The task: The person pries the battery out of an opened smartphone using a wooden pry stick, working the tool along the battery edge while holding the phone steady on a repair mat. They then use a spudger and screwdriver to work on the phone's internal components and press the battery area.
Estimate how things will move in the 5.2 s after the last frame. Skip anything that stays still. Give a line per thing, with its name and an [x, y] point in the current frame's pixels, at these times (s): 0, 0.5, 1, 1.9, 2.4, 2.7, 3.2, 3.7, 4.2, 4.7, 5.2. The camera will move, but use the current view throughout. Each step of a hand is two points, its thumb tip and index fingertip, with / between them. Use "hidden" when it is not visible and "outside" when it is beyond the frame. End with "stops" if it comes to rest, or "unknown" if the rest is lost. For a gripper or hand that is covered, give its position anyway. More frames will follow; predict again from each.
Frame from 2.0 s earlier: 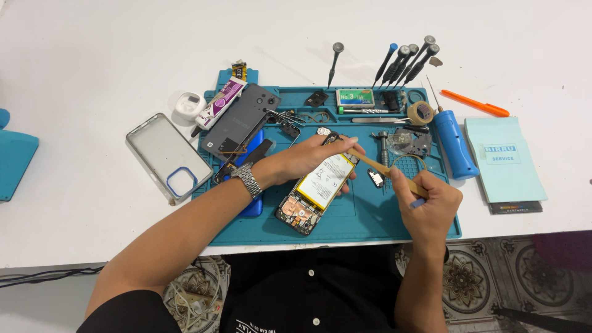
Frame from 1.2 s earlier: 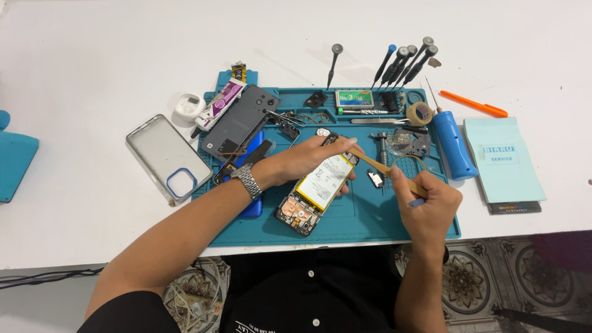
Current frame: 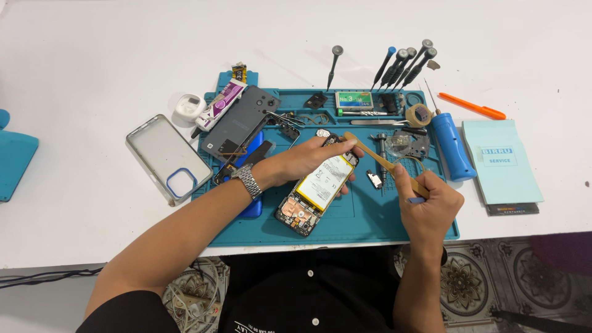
left hand: [352, 141]/[360, 160] [351, 141]/[352, 161] [352, 141]/[360, 161] [351, 142]/[356, 161] [351, 140]/[358, 160] [341, 125]/[353, 152] [341, 127]/[350, 155] [346, 135]/[350, 161] [343, 130]/[351, 159] [344, 131]/[351, 160] [345, 135]/[352, 165]

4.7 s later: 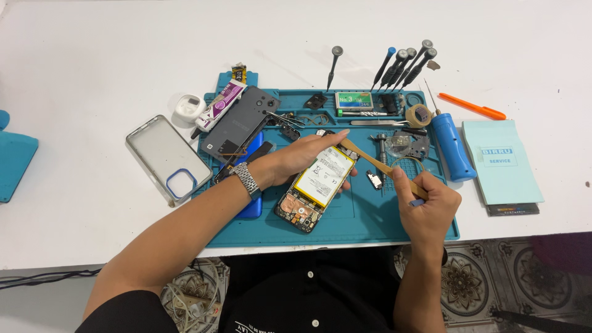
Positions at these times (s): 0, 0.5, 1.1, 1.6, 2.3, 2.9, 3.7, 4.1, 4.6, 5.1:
opened smartphone with exposed battery: [318, 182] [318, 184] [319, 185] [319, 183] [319, 181] [319, 182] [316, 172] [316, 166] [316, 167] [314, 159]
left hand: [344, 132]/[351, 160] [345, 135]/[352, 166] [346, 136]/[352, 165] [347, 135]/[353, 165] [340, 128]/[361, 145] [345, 131]/[363, 150] [330, 114]/[356, 135] [329, 109]/[352, 129] [330, 110]/[350, 131] [311, 97]/[343, 118]

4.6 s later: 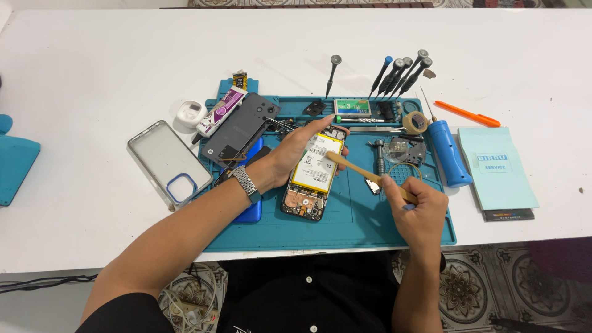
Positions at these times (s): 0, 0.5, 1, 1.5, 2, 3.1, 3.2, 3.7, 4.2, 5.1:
opened smartphone with exposed battery: [314, 172] [313, 164] [315, 180] [317, 187] stops
bamboo toothbrush: [373, 177] [378, 176] [377, 174] [373, 177] [369, 179] [363, 186] [363, 186] [363, 186] [358, 194] [346, 215]
blue metal-tipped spudger: [408, 207] [413, 213] [412, 209] [408, 208] [406, 210] [401, 214] [401, 214] [401, 217] [401, 220] [396, 230]
left hand: [328, 116]/[348, 137] [310, 104]/[341, 124] [322, 117]/[353, 151] [341, 136]/[351, 163] [342, 136]/[350, 169] [343, 141]/[340, 161] [344, 143]/[341, 163] [343, 142]/[339, 162] [346, 143]/[349, 176] [331, 119]/[361, 156]
right hand: [386, 178]/[400, 205] [392, 178]/[405, 206] [391, 176]/[405, 205] [385, 178]/[399, 204] [384, 181]/[397, 205] [377, 186]/[394, 208] [377, 186]/[394, 208] [377, 188]/[392, 208] [372, 194]/[389, 213] [361, 214]/[388, 221]

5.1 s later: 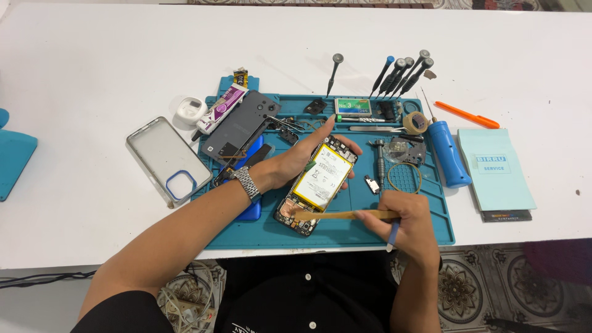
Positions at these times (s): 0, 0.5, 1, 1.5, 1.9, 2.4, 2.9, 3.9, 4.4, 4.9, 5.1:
opened smartphone with exposed battery: [316, 186] [317, 185] [320, 216] [317, 180] [338, 164] [325, 204] [318, 208] [309, 204] stops
bamboo toothbrush: [345, 215] [356, 203] [381, 163] [387, 164] [385, 157] stops
blue metal-tipped spudger: [395, 229] [399, 226] [408, 193] [411, 185] [414, 178] [357, 209] [433, 201] [382, 196] [379, 209] stops
left hand: [332, 118]/[360, 156] [330, 117]/[359, 152] [368, 203]/[350, 186] [351, 153]/[323, 137] [325, 125]/[315, 123] [327, 172]/[314, 173] [312, 238]/[306, 182] [324, 230]/[327, 183] [329, 226]/[324, 184] [335, 210]/[327, 182] [337, 189]/[329, 183]
right hand: [360, 213]/[387, 221] [368, 204]/[389, 217] [393, 171]/[406, 172] [400, 170]/[411, 169] [389, 173]/[405, 166] [345, 237]/[348, 185] [422, 187]/[395, 181] [369, 200]/[368, 186] [369, 204]/[361, 199] stops

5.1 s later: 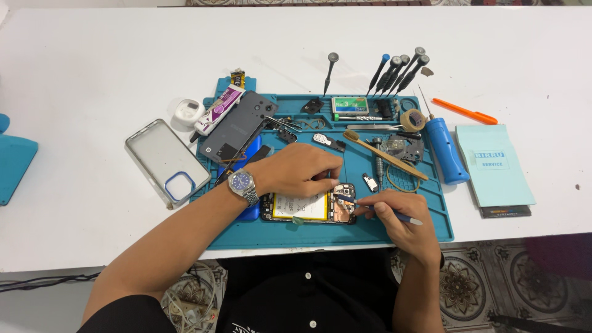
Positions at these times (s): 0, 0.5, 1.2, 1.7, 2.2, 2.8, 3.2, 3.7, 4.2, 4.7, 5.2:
blue metal-tipped spudger: [378, 209] [376, 210] [383, 201] [379, 195] [373, 208] [371, 213] [371, 213] [372, 216] [377, 203] [373, 212] [380, 201]
right hand: [372, 201]/[361, 201] [370, 196]/[357, 200] [383, 184]/[365, 194] [374, 193]/[367, 188] [368, 198]/[368, 207] [361, 203]/[362, 216] [361, 203]/[362, 216] [363, 203]/[368, 220] [369, 194]/[362, 216] [365, 201]/[367, 216] [373, 190]/[362, 216]

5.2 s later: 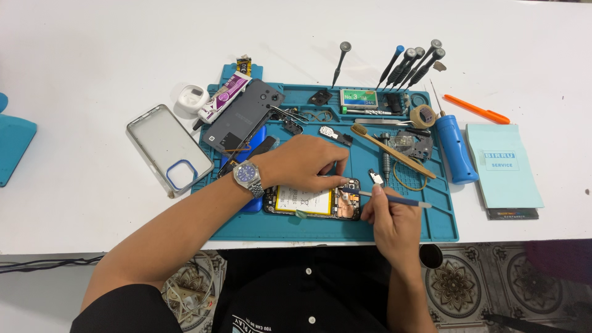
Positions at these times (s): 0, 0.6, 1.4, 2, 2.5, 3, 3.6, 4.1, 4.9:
blue metal-tipped spudger: [384, 197] [387, 193] [388, 190] [389, 190] [393, 193] [395, 194] [396, 196] [397, 197] [386, 202]
left hand: [344, 186]/[331, 177] [344, 184]/[331, 176] [344, 184]/[332, 175] [344, 189]/[339, 180] [339, 206]/[335, 193] [345, 210]/[339, 190] [344, 208]/[339, 189] [346, 209]/[338, 189] [342, 217]/[331, 186]
right hand: [377, 186]/[365, 212] [382, 182]/[367, 208] [382, 180]/[372, 209] [383, 180]/[373, 209] [391, 183]/[379, 209] [393, 182]/[379, 209] [392, 183]/[378, 210] [390, 184]/[376, 211] [379, 192]/[373, 212]

